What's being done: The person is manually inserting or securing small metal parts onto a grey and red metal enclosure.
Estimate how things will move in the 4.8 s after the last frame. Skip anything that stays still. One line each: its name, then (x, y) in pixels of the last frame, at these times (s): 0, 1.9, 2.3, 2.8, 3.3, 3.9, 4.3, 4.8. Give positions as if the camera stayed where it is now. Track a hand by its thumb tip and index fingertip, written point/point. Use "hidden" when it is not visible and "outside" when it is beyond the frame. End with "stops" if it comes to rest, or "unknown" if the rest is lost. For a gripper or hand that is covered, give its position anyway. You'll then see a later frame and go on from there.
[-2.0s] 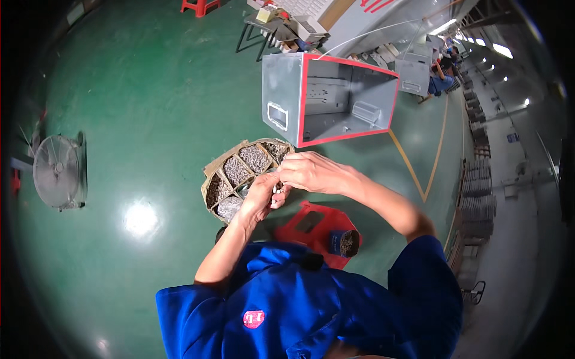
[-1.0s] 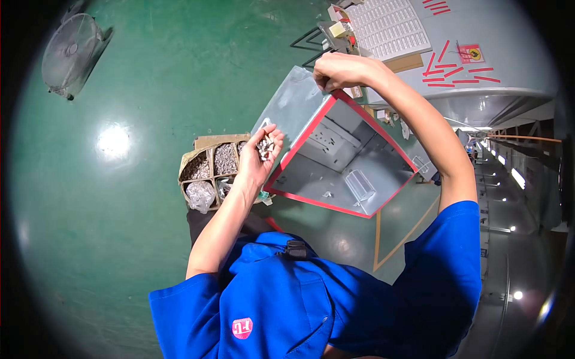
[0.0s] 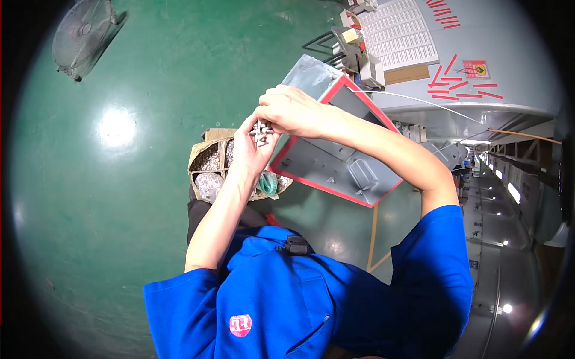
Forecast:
grey metal enclosure with red rim: (334, 135) (309, 128) (307, 131) (299, 139) stops
handful of small cylindrical parts: (261, 133) (216, 139) (194, 157) (256, 209) (337, 199) (359, 190) (354, 196) (339, 207)
left hand: (253, 117)/(262, 109) (207, 120)/(221, 105) (183, 141)/(194, 121) (243, 195)/(254, 185) (335, 190)/(343, 189) (356, 184)/(361, 186) (350, 189)/(357, 192) (339, 198)/(346, 200)
right hand: (271, 125)/(267, 116) (265, 57)/(262, 59) (257, 72)/(248, 60) (276, 210)/(281, 199) (341, 213)/(342, 208) (365, 204)/(366, 200) (365, 206)/(364, 203) (356, 219)/(357, 217)

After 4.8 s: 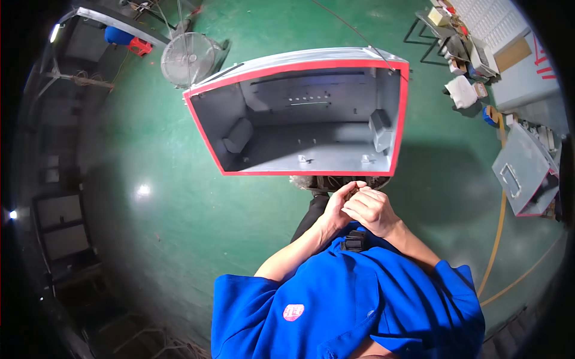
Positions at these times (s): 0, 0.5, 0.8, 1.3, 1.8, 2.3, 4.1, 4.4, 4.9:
grey metal enclosure with red rim: (301, 115) (301, 115) (301, 115) (301, 115) (301, 115) (301, 115) (256, 119) (259, 120) (254, 118)
handful of small cylindrical parts: (352, 194) (369, 206) (378, 213) (337, 219) (310, 245) (300, 273) (182, 189) (188, 197) (191, 202)
left hand: (354, 182)/(363, 185) (372, 189)/(380, 195) (379, 192)/(386, 201) (329, 198)/(344, 199) (297, 228)/(325, 206) (283, 257)/(311, 226) (172, 176)/(179, 167) (179, 185)/(186, 176) (181, 188)/(185, 179)
right hand: (351, 209)/(352, 206) (375, 219)/(379, 215) (382, 219)/(384, 216) (341, 222)/(344, 217) (336, 245)/(333, 238) (313, 298)/(305, 294) (159, 108)/(156, 105) (165, 116)/(169, 114) (172, 131)/(174, 128)

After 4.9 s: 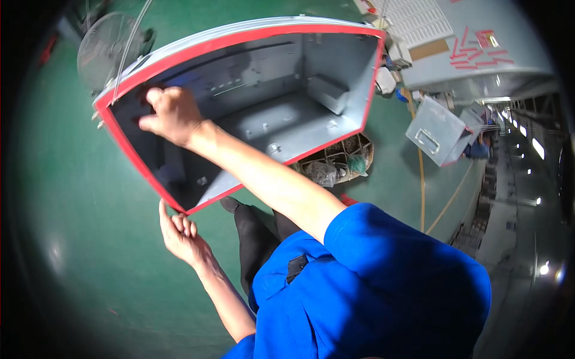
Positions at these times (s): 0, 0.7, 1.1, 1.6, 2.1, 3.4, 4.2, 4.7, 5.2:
grey metal enclosure with red rim: (247, 103) (216, 102) (216, 102) (216, 102) (216, 102) (216, 102) hidden hidden hidden
grey metal enclosure with red rim: (440, 132) (440, 132) (440, 132) (440, 132) (441, 125) (442, 129) (445, 130) (447, 139) (452, 144)
handful of small cylindrical parts: (186, 232) (348, 183) (399, 170) (411, 167) (437, 159) (431, 162) (432, 162) (434, 162) (439, 156)
left hand: (164, 217)/(162, 201) (339, 157)/(347, 165) (397, 154)/(402, 164) (412, 154)/(413, 161) (436, 149)/(437, 153) (433, 153)/(433, 151) (433, 153)/(432, 150) (432, 152)/(434, 150) (437, 146)/(440, 150)
right hand: (147, 118)/(153, 112) (371, 176)/(373, 172) (422, 152)/(420, 151) (455, 130)/(453, 127) (457, 124)/(457, 120) (453, 134)/(454, 131) (447, 120)/(446, 117) (451, 130)/(450, 127) (446, 131)/(448, 119)

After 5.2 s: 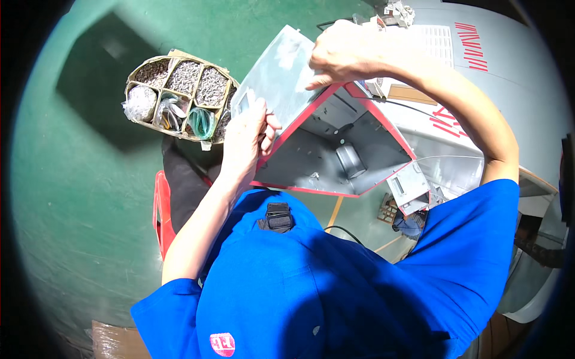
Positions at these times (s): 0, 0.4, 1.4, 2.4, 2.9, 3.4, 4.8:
grey metal enclosure with red rim: (319, 121) (350, 110) (295, 68) (325, 81) (327, 59) (264, 41) (264, 41)
handful of small cylindrical parts: (263, 135) (286, 70) (192, 80) (176, 80) (201, 63) hidden hidden
left hand: (261, 101)/(276, 124) (268, 36)/(295, 71) (192, 59)/(196, 42) (187, 45)/(196, 33) (215, 21)/(232, 27) (325, 75)/(329, 80) (383, 130)/(386, 136)
right hand: (310, 80)/(330, 59) (286, 45)/(287, 38) outside outside outside (337, 101)/(346, 96) (398, 160)/(400, 154)

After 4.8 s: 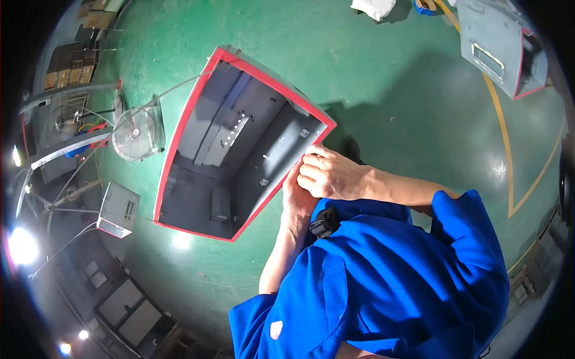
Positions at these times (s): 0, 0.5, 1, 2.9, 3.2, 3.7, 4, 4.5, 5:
grey metal enclosure with red rim: (501, 49) (501, 49) (501, 49) (524, 76) (513, 71) stops
handful of small cylindrical parts: hidden hidden hidden (468, 154) (472, 147) (479, 138) (482, 139) (487, 133) (490, 131)
left hand: (296, 165)/(309, 157) (329, 187)/(339, 186) (376, 178)/(385, 178) (464, 139)/(471, 140) (467, 134)/(473, 133) (473, 125)/(479, 124) (478, 124)/(482, 123) (482, 121)/(488, 119) (486, 118)/(491, 118)
right hand: (311, 187)/(309, 181) (341, 213)/(339, 211) (386, 205)/(388, 203) (516, 65)/(515, 62) (516, 47)/(516, 44) (515, 45)/(514, 43) (515, 45)/(513, 42) (526, 49)/(520, 37) (525, 56)/(524, 40)

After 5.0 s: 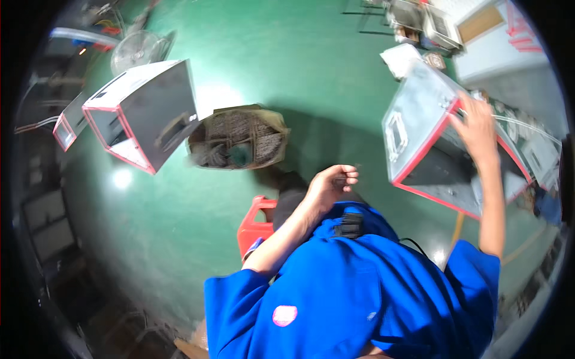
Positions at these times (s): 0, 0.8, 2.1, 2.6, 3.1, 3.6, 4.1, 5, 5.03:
grey metal enclosure with red rim: (449, 144) (440, 144) (421, 137) (421, 137) (421, 137) (421, 137) (421, 137) (425, 131) (425, 132)
handful of small cylindrical parts: (339, 181) (331, 180) (347, 214) (392, 220) (417, 220) (422, 228) (439, 229) (467, 213) (466, 213)
left hand: (340, 164)/(351, 169) (336, 163)/(345, 173) (362, 197)/(363, 213) (399, 199)/(402, 215) (424, 206)/(425, 217) (431, 211)/(430, 223) (444, 219)/(445, 225) (471, 195)/(468, 211) (471, 194)/(468, 210)
right hand: (456, 116)/(463, 95) (411, 170)/(416, 161) (364, 216)/(367, 211) (420, 219)/(425, 219) (440, 217)/(443, 215) (439, 225)/(441, 225) (473, 209)/(473, 206) (503, 167)/(503, 165) (504, 168)/(504, 166)

